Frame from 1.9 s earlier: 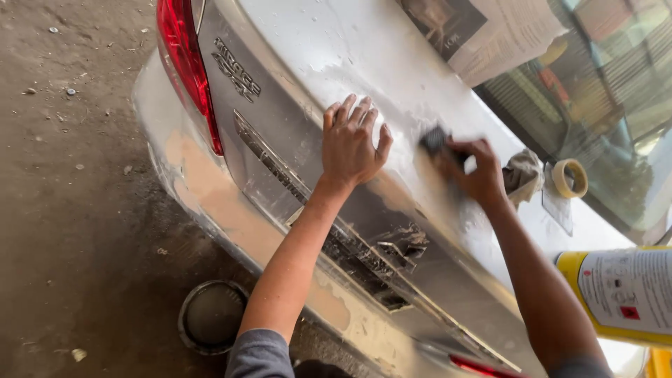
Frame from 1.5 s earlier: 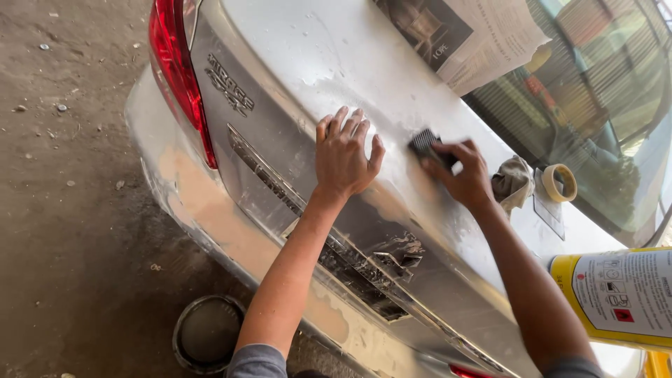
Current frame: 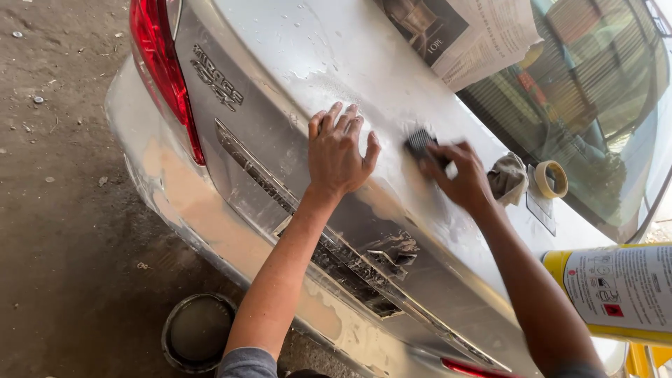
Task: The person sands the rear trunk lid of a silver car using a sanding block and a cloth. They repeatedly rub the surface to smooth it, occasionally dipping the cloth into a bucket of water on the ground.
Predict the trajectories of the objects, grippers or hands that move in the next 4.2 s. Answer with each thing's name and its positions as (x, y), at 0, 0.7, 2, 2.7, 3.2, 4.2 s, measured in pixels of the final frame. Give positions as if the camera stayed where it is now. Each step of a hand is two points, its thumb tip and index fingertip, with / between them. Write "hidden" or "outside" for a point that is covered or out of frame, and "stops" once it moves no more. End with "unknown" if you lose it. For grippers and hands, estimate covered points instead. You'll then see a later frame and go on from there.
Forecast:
black sanding block with sandpaper: (426, 150) (436, 189) (429, 145) (428, 199) (413, 153) (413, 152)
right hand: (424, 171)/(430, 150) (434, 211)/(440, 185) (426, 161)/(432, 139) (427, 217)/(429, 191) (414, 171)/(417, 146) (415, 175)/(416, 154)

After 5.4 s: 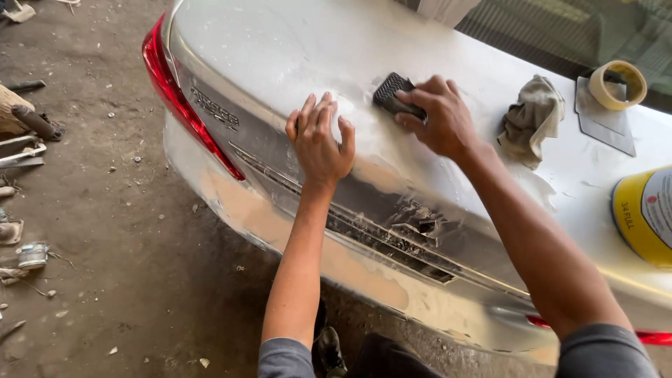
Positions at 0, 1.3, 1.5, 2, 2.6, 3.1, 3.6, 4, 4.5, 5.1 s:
black sanding block with sandpaper: (398, 97) (421, 90) (443, 140) (492, 88) (529, 82) (521, 78) (531, 65) (532, 78) (542, 84) (417, 113)
left hand: (343, 116)/(337, 101) (346, 116)/(339, 99) (345, 113)/(337, 96) (374, 132)/(351, 102) (470, 136)/(442, 94) (476, 176)/(443, 131) (461, 139)/(428, 101) (461, 139)/(431, 103) (474, 183)/(438, 142) (379, 115)/(365, 87)
right hand: (402, 119)/(402, 96) (427, 119)/(424, 96) (452, 165)/(446, 140) (499, 106)/(497, 84) (552, 80)/(561, 62) (544, 79)/(537, 55) (512, 97)/(533, 71) (515, 94)/(532, 78) (556, 77)/(546, 51) (412, 125)/(404, 102)

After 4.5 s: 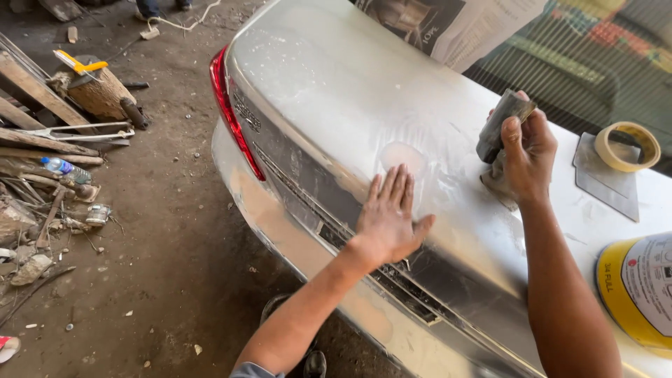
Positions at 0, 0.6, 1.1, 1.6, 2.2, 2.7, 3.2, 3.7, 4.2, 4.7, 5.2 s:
black sanding block with sandpaper: (503, 126) (397, 140) (396, 139) (384, 132) (416, 183) (432, 205) (436, 215) (433, 212) (427, 192) (416, 158) (406, 142)
left hand: (434, 209)/(411, 168) (366, 137)/(362, 113) (361, 140)/(358, 118) (358, 135)/(356, 121) stops
right hand: (510, 120)/(512, 98) (391, 150)/(388, 129) (397, 150)/(395, 131) (383, 143)/(381, 125) (411, 188)/(411, 167) (426, 218)/(423, 192) (428, 222)/(425, 196) (429, 215)/(426, 191) (423, 205)/(418, 184) (411, 164)/(408, 143) (401, 149)/(401, 132)

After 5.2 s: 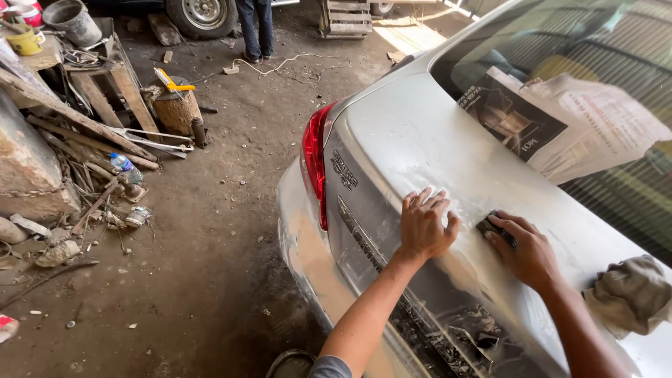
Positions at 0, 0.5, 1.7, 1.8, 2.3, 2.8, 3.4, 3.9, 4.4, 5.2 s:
black sanding block with sandpaper: (497, 230) (497, 243) (511, 236) (501, 233) (504, 260) (505, 239) (518, 287) (505, 227) (516, 253) (517, 286)
left hand: (452, 210)/(447, 199) (449, 215)/(444, 198) (460, 214)/(451, 203) (475, 216)/(462, 206) (517, 273)/(502, 246) (526, 259)/(502, 233) (533, 311)/(527, 281) (529, 249)/(513, 227) (541, 283)/(523, 255) (535, 292)/(515, 262)
right hand: (492, 235)/(492, 218) (493, 251)/(493, 232) (502, 235)/(512, 225) (496, 223)/(506, 220) (553, 256)/(548, 240) (549, 255)/(547, 243) (552, 254)/(549, 242) (553, 260)/(546, 250) (549, 258)/(543, 251) (544, 256)/(535, 249)

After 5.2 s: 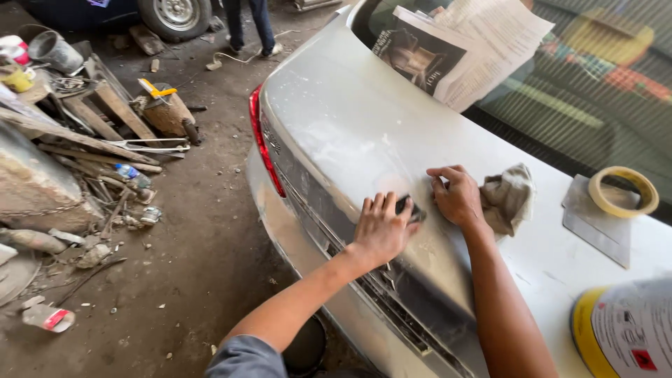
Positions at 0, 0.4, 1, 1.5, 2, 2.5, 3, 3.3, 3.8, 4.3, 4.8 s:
black sanding block with sandpaper: (405, 212) (398, 208) (386, 164) (403, 205) (391, 167) (406, 196) (381, 161) (379, 162) (406, 196) (393, 181) (390, 172)
left hand: (418, 214)/(405, 191) (409, 210)/(396, 189) (400, 175)/(388, 161) (423, 225)/(414, 204) (400, 177)/(385, 166) (421, 213)/(416, 192) (392, 169)/(380, 156) (397, 179)/(387, 170) (428, 212)/(414, 191) (411, 192)/(399, 173) (408, 178)/(391, 166)

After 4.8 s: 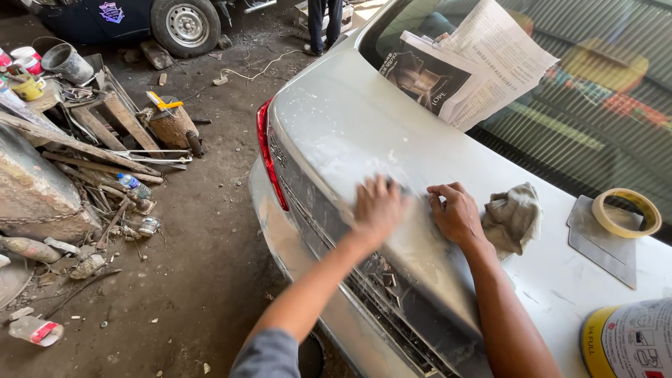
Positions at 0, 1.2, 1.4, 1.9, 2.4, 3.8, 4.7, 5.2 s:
black sanding block with sandpaper: (393, 190) (416, 227) (397, 188) (410, 214) (398, 188) (423, 205) (385, 183) (400, 191)
left hand: (411, 197)/(394, 184) (435, 245)/(425, 220) (413, 192)/(397, 184) (425, 230)/(411, 219) (411, 200)/(400, 188) (435, 204)/(420, 194) (336, 150)/(346, 133) (338, 146)/(346, 132)
right hand: (434, 195)/(430, 191) (435, 196)/(431, 191) (435, 196)/(431, 192) (434, 187)/(433, 188) (436, 186)/(438, 193) (439, 210)/(445, 215) (375, 179)/(384, 179) (386, 192)/(405, 186)

